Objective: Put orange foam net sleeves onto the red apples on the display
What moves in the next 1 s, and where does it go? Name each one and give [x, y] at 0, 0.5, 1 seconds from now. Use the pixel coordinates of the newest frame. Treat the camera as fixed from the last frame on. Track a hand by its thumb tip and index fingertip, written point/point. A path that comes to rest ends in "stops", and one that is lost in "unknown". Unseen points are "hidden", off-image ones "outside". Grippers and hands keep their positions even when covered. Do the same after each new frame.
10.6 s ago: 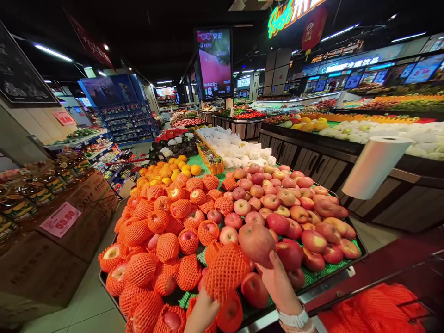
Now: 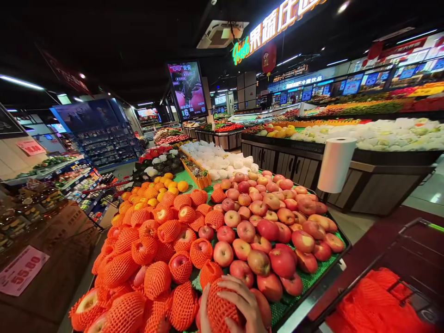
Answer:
red apple: [223, 306] [229, 303] [235, 289]
orange foam net sleeve: [222, 306] [228, 304] [233, 290]
right hand: [225, 318]/[217, 296] [232, 285]/[220, 278] [235, 305]/[230, 272]

